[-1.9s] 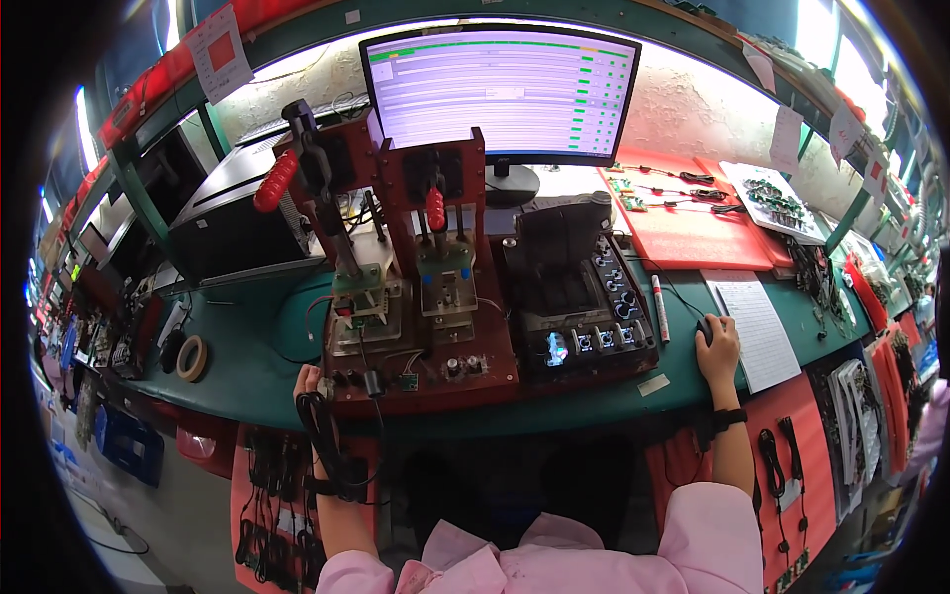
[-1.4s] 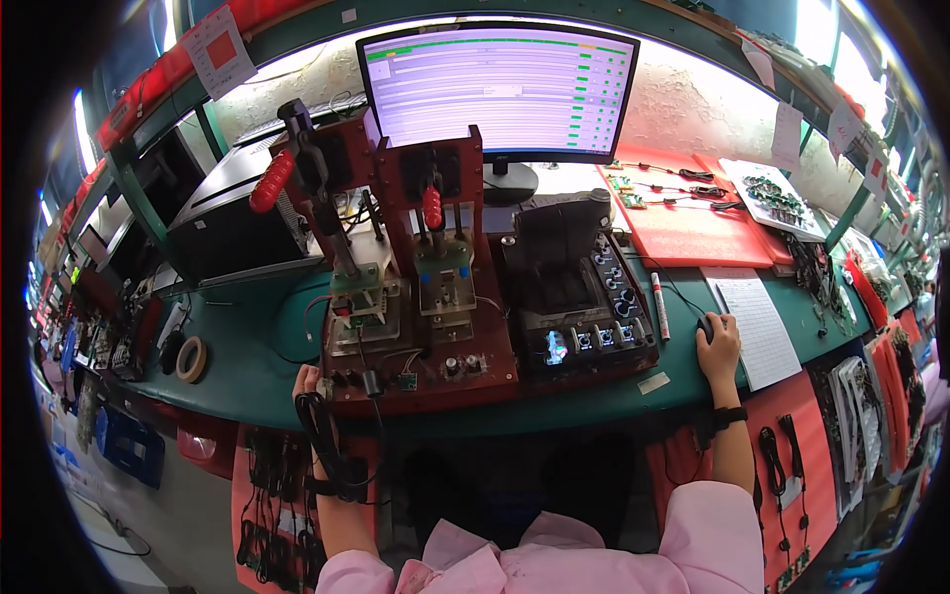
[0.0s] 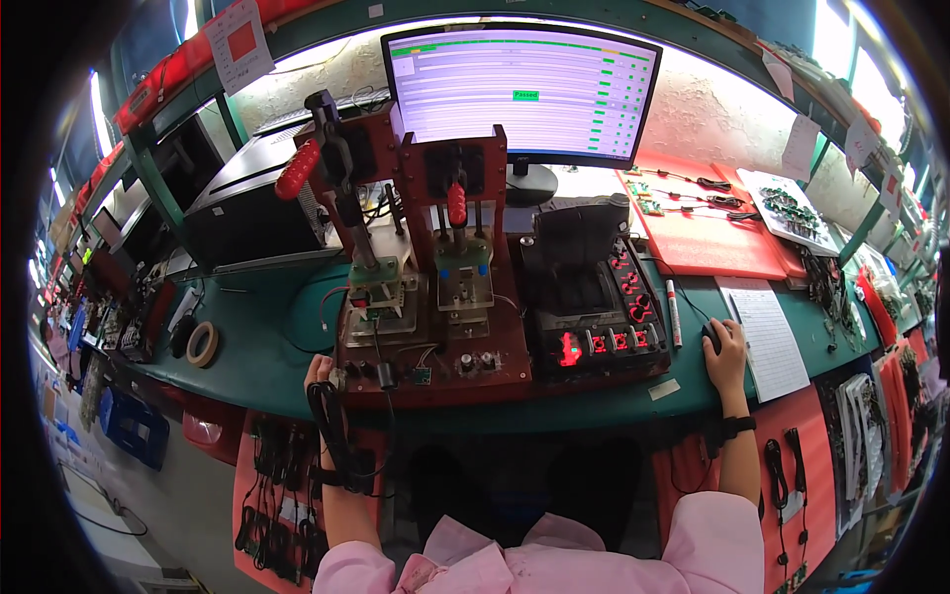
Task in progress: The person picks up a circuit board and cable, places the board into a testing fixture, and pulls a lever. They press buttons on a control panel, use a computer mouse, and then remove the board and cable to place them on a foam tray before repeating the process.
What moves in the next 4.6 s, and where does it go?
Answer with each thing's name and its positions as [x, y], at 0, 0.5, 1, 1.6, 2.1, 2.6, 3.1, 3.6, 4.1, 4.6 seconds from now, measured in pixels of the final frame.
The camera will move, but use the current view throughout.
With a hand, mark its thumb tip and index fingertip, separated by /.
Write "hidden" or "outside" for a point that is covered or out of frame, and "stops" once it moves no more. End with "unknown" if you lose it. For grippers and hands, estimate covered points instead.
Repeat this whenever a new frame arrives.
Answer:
green circuit board with black cable: [386, 376] [382, 375] [384, 376] [382, 374] [396, 369] [392, 371] [385, 372] [349, 427] [612, 429] [815, 527]
red-handled clamp lever: [298, 169] [298, 169] [298, 169] [298, 169] [313, 163] [340, 61] [331, 60] stops
left hand: [322, 362]/[323, 350] [322, 354]/[323, 376] [322, 363]/[322, 352] [318, 362]/[326, 370] [332, 412]/[335, 414] [331, 451]/[333, 451] [328, 511]/[336, 493] [302, 522]/[310, 507] [404, 484]/[401, 450] [739, 434]/[749, 424]
right hand: [708, 340]/[714, 321] [709, 338]/[716, 321] [710, 338]/[718, 320] [640, 331]/[650, 287] [303, 199]/[276, 188] [332, 74]/[349, 67] [383, 312]/[367, 280] [370, 315]/[361, 293] [696, 398]/[713, 389] [820, 552]/[829, 554]

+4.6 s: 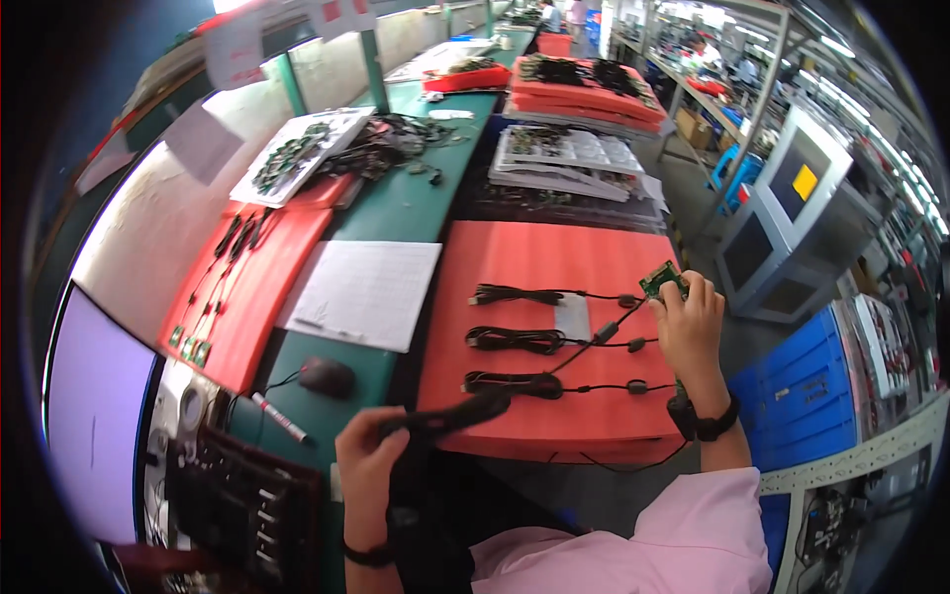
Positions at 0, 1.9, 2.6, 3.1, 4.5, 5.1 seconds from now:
green circuit board with black cable: [604, 334] [618, 271] hidden hidden hidden hidden
left hand: [402, 435]/[397, 414] [436, 406]/[444, 382] outside outside outside outside
right hand: [655, 304]/[667, 293] [657, 291]/[664, 282] [425, 540]/[418, 540] outside outside outside

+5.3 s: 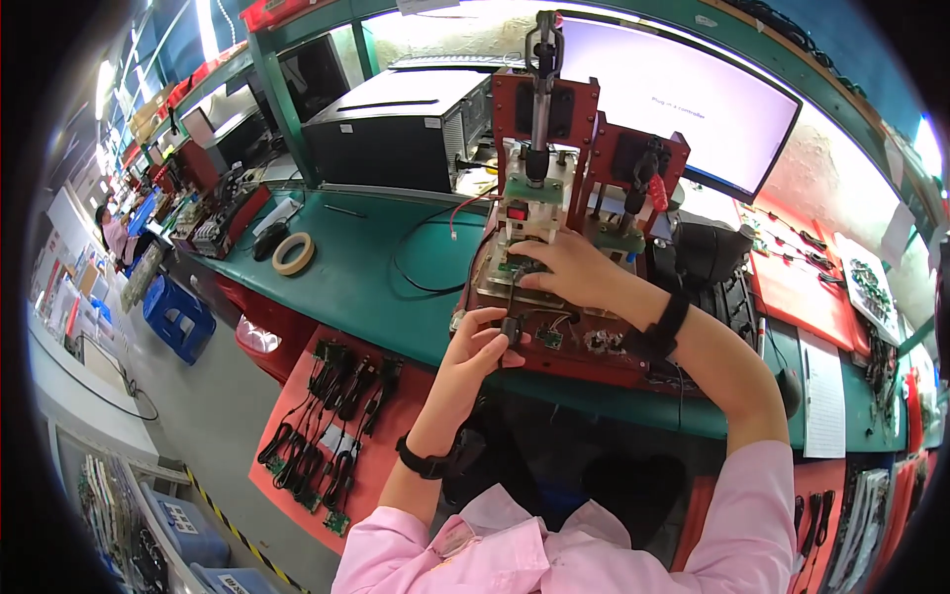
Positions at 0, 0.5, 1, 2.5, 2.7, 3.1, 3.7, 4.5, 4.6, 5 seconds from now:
green circuit board with black cable: [511, 331] [510, 324] [502, 326] [490, 326] [497, 323] [512, 330] [530, 333] [521, 331] [525, 332] [484, 410]
red-handled clamp lever: [552, 19] [552, 19] [552, 19] [521, 114] [528, 117] [531, 118] [524, 119] [518, 132] [515, 144] [530, 106]
left hand: [506, 337]/[508, 319] [494, 348]/[504, 338] [487, 389]/[486, 367] [383, 396]/[380, 388] [402, 376]/[404, 367] [387, 385]/[388, 367] [433, 361]/[439, 351] [432, 346]/[447, 350] [435, 343]/[449, 346] [435, 317]/[435, 301]
right hand: [529, 282]/[520, 250] [529, 274]/[519, 251] [533, 275]/[521, 243] [511, 127]/[490, 125] [516, 128]/[496, 125] [517, 128]/[493, 125] [505, 112]/[498, 122] [505, 137]/[478, 138] [503, 150]/[475, 149] [491, 299]/[490, 291]

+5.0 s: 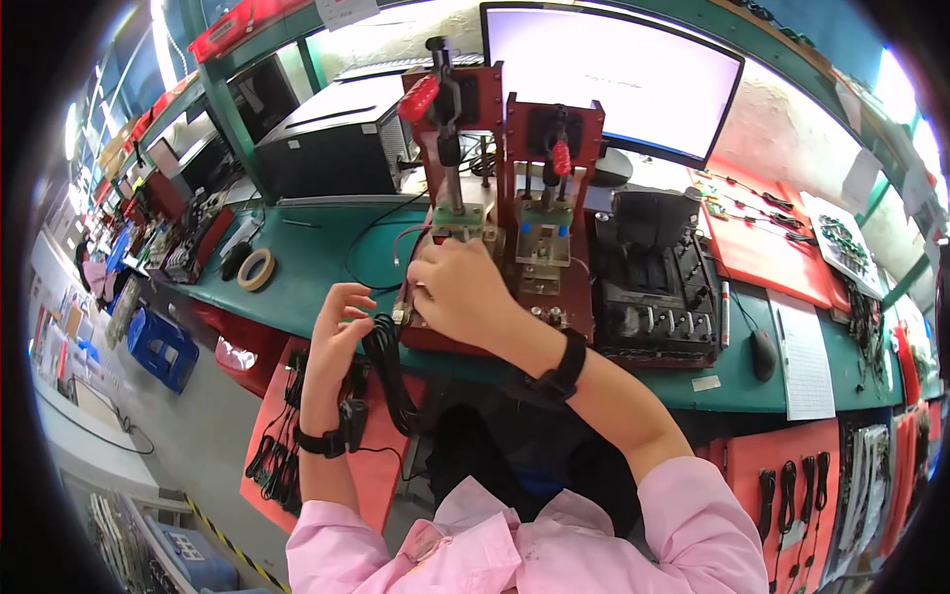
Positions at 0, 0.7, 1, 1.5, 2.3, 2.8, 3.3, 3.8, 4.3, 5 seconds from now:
left hand: [374, 312]/[374, 297] [415, 298]/[408, 290] [412, 298]/[404, 288] [409, 302]/[405, 290] [411, 299]/[407, 290] [413, 317]/[408, 302] [460, 370]/[454, 335] [433, 356]/[427, 333] stops
right hand: [423, 288]/[421, 280] [424, 304]/[424, 291] [427, 303]/[420, 287] [423, 309]/[415, 290] [429, 313]/[424, 296] [431, 315]/[433, 307] [465, 299]/[453, 277] [467, 338]/[458, 324] [473, 333]/[463, 318] [483, 313]/[483, 311]

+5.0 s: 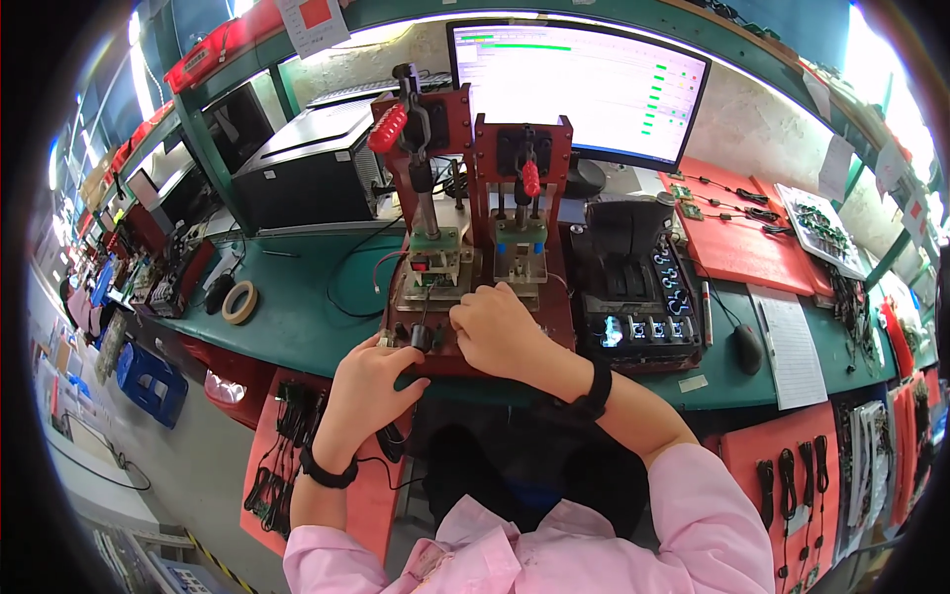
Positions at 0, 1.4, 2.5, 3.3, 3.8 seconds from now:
left hand: [421, 382]/[417, 363] [353, 371]/[348, 355] [383, 313]/[387, 332] stops
right hand: [467, 334]/[466, 332] [504, 377]/[489, 345] [529, 330]/[518, 323] [548, 328]/[544, 324] [551, 327]/[546, 323]

